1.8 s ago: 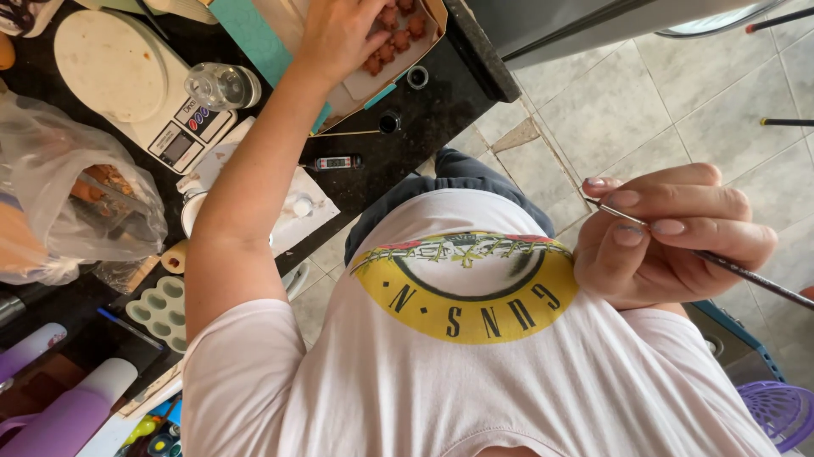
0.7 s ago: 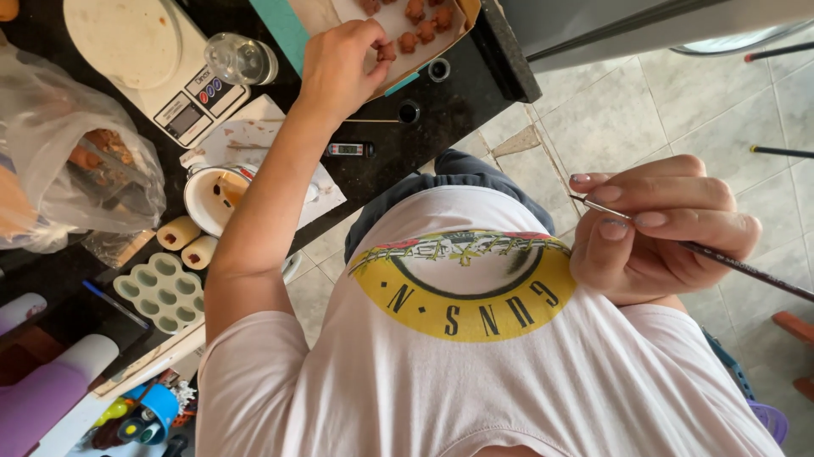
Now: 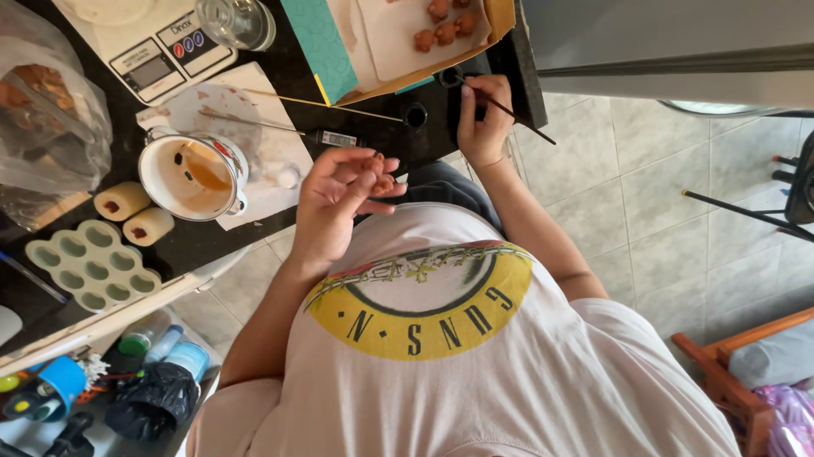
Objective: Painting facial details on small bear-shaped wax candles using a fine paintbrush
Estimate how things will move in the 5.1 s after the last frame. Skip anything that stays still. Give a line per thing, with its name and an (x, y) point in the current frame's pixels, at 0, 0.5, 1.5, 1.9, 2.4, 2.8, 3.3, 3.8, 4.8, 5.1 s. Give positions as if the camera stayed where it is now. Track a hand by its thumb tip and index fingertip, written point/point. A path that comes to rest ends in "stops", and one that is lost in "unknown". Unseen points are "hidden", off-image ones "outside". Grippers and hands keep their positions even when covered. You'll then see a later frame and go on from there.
fine paintbrush with dark handle: (506, 110) (495, 107) (675, 407) outside outside outside (645, 408) stops
small brown wax bear candle: (379, 175) (397, 182) (396, 328) (373, 387) (383, 388) (366, 394) (366, 345) (372, 338) stops
left hand: (370, 176)/(372, 155) (394, 196)/(393, 166) (416, 361)/(374, 305) (405, 399)/(342, 385) (414, 401)/(346, 382) (393, 403)/(346, 387) (393, 360)/(361, 338) (400, 352)/(364, 324) (401, 350)/(365, 324) (402, 353)/(371, 322)
right hand: (471, 88)/(470, 82) (463, 82)/(461, 77) (520, 345)/(556, 355) (480, 417)/(531, 425) (478, 394)/(520, 410) (527, 427)/(574, 400) (490, 377)/(513, 350) (459, 370)/(476, 350) (454, 349)/(471, 344) (458, 350)/(470, 346)

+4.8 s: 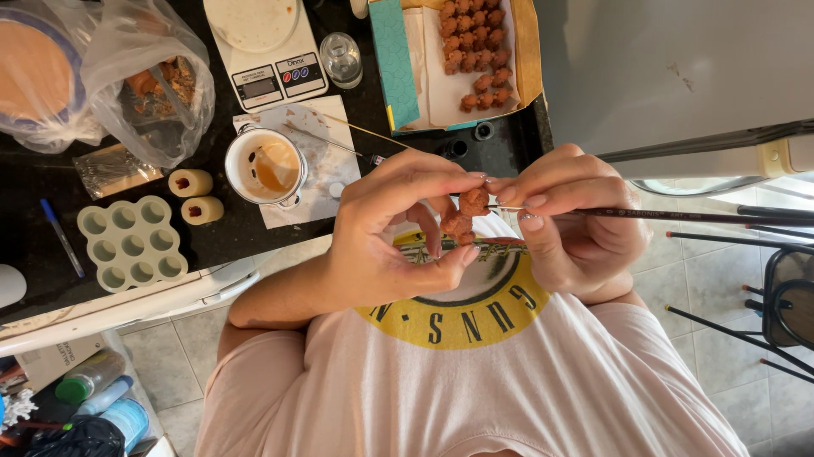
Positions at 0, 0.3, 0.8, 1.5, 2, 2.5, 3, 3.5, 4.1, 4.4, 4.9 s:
fine paintbrush with dark handle: (655, 215) (654, 217) (654, 218) (658, 251) (654, 258) (653, 258) (653, 258) (653, 258) (652, 266) stops
left hand: (475, 240)/(476, 181) (475, 243)/(478, 183) (473, 243)/(476, 183) (453, 234)/(468, 180) (457, 236)/(472, 175) (458, 234)/(471, 176) (458, 235)/(470, 178) (456, 235)/(469, 178) (465, 241)/(473, 172) stops
right hand: (531, 207)/(540, 208) (533, 208)/(540, 210) (536, 211)/(544, 209) (538, 227)/(550, 226) (533, 228)/(539, 223) (532, 227)/(539, 224) (532, 228)/(537, 222) (531, 230)/(535, 224) (540, 239)/(553, 230) (534, 239)/(542, 230) (533, 233)/(540, 228)

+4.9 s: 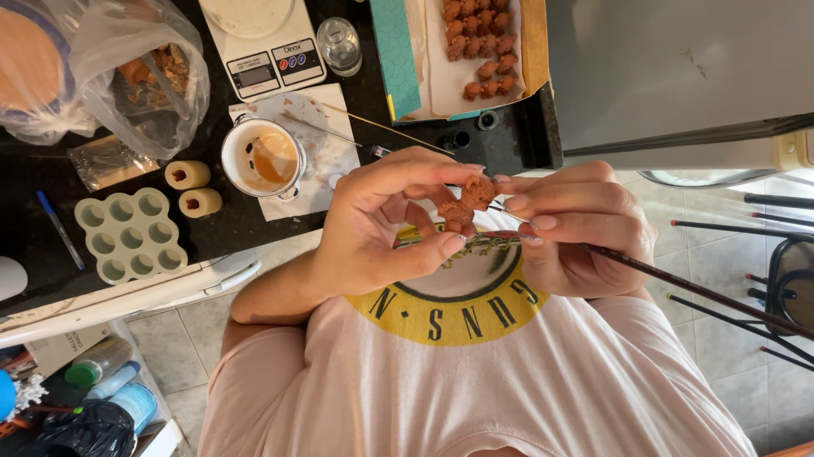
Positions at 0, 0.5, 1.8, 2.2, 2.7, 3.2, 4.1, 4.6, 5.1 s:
fine paintbrush with dark handle: (655, 272) (655, 274) (653, 263) (652, 265) (648, 265) (700, 208) (706, 229) stops
small brown wax bear candle: (467, 206) (466, 206) (467, 203) (467, 203) (464, 203) (428, 130) (462, 65) (462, 70) (475, 82)
left hand: (464, 241)/(471, 174) (463, 240)/(470, 172) (459, 235)/(468, 171) (459, 235)/(469, 171) (455, 235)/(466, 172) (423, 165)/(420, 96) (430, 80)/(448, 62) (428, 81)/(447, 62) (443, 103)/(450, 92)
right hand: (535, 232)/(542, 227) (533, 235)/(539, 227) (537, 233)/(545, 225) (534, 227)/(539, 226) (531, 227)/(533, 225) (664, 193)/(677, 191) (663, 203)/(665, 215) (654, 197)/(658, 208) (646, 200)/(647, 211)

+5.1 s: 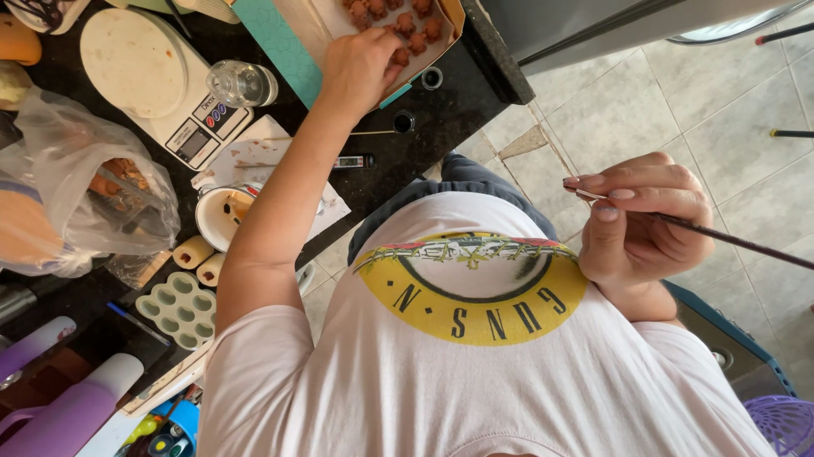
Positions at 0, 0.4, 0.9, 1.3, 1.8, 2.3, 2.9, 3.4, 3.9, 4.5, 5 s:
fine paintbrush with dark handle: (693, 227) (559, 130) (513, 121) (502, 120) (504, 116) (623, 156) outside outside outside outside outside
small brown wax bear candle: (407, 51) (367, 87) (387, 200) (395, 200) (393, 202) (341, 282) outside outside outside outside outside
left hand: (394, 65)/(394, 51) (370, 89)/(361, 69) (394, 199)/(398, 182) (409, 216)/(407, 185) (415, 222)/(406, 183) (409, 265)/(368, 210) (379, 417)/(275, 413) (388, 424)/(284, 411) (390, 426)/(290, 407) (390, 426)/(288, 411) (391, 427)/(292, 405)
right hand: (610, 193)/(619, 202) (486, 125)/(489, 118) (475, 99)/(474, 94) (469, 95)/(466, 92) (468, 90)/(467, 86) (527, 137)/(551, 139) (409, 409)/(428, 421) (413, 394)/(431, 408) stops

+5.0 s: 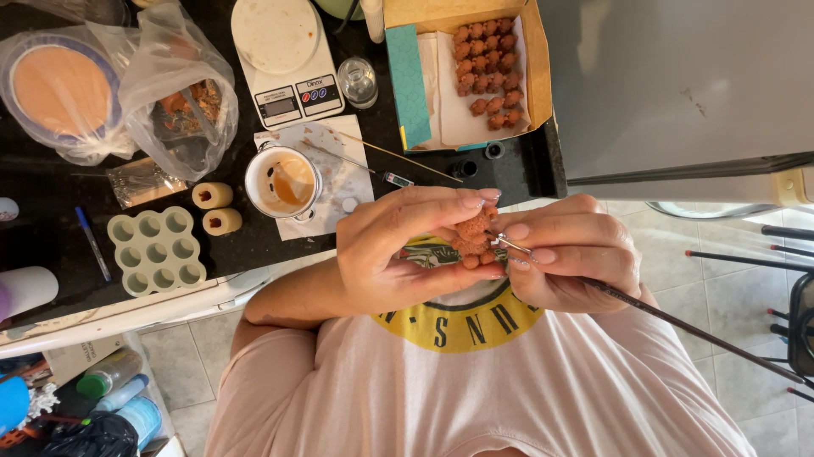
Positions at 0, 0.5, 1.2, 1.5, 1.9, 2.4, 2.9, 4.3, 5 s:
fine paintbrush with dark handle: (649, 308) (651, 301) (644, 308) (599, 302) (647, 169) (622, 173) (617, 173) (623, 174) (624, 193)
small brown wax bear candle: (476, 236) (476, 234) (467, 220) (468, 220) (462, 241) (458, 237) (457, 236) (459, 240) (452, 248)
left hand: (500, 273)/(474, 198) (500, 268)/(473, 197) (492, 242)/(463, 199) (488, 238)/(459, 202) (483, 281)/(478, 204) (474, 282)/(470, 197) (471, 283)/(468, 196) (462, 290)/(467, 201) (444, 291)/(476, 220)
right hand: (517, 260)/(545, 259) (529, 259)/(561, 258) (525, 259)/(546, 258) (515, 256)/(538, 257) (557, 198)/(554, 197) (526, 214)/(517, 202) (520, 214)/(513, 205) (536, 214)/(526, 205) (517, 231)/(507, 234)

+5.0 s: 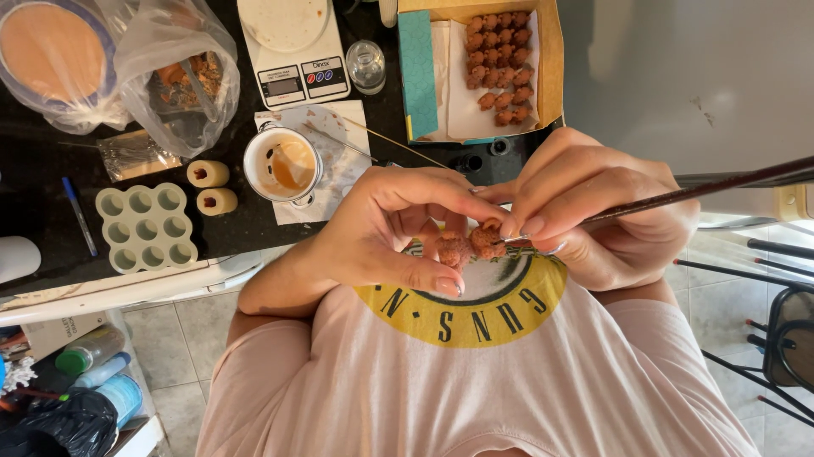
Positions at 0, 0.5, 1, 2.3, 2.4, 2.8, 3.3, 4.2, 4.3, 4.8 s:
fine paintbrush with dark handle: (661, 199) (663, 201) (673, 230) (604, 318) (604, 318) (606, 318) stops
small brown wax bear candle: (471, 245) (472, 246) (474, 233) (469, 218) (469, 219) (470, 219) (472, 221) stops
left hand: (460, 289)/(497, 217) (461, 289)/(498, 214) (470, 287)/(491, 192) (495, 258)/(456, 191) (495, 257)/(456, 189) (496, 260)/(460, 191) (500, 263)/(460, 195) stops
right hand: (544, 232)/(532, 233) (547, 234)/(534, 233) (579, 243)/(581, 232) (529, 272)/(545, 266) (530, 271)/(544, 267) (530, 271)/(547, 267) (534, 274)/(552, 270) (535, 274)/(552, 272) (535, 278)/(552, 273) (537, 280)/(553, 273)

